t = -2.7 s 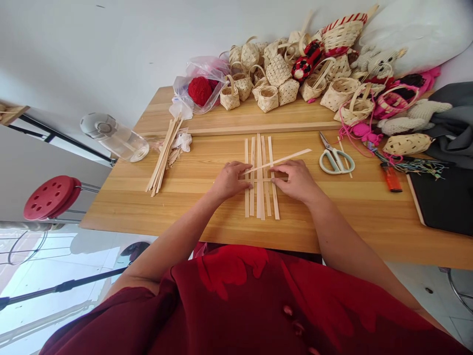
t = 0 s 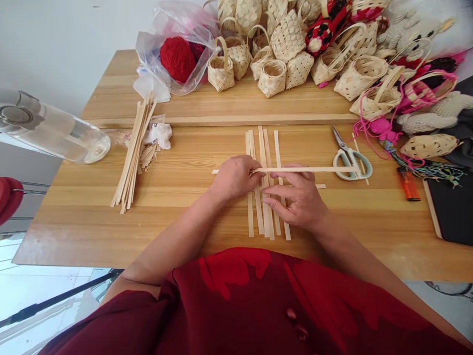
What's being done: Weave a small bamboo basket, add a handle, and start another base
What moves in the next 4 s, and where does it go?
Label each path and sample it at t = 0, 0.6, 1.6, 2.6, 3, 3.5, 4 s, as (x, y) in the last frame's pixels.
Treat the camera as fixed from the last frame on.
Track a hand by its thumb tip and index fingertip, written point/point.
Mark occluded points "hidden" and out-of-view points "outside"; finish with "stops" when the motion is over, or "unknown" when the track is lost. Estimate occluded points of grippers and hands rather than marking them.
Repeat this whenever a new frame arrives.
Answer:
long flat bamboo strip: (303, 170) (303, 175) (299, 170) (297, 172) (298, 172) (297, 172) (294, 157)
left hand: (260, 173)/(259, 177) (258, 175)/(261, 178) (257, 181)/(256, 180) (258, 181)/(256, 179) (257, 180)/(259, 177) (259, 181)/(259, 177) (250, 169)/(253, 167)
right hand: (265, 196)/(263, 194) (265, 200)/(260, 199) (272, 193)/(272, 184) (269, 198)/(267, 185) (268, 199)/(268, 185) (263, 201)/(264, 185) (261, 202)/(262, 183)

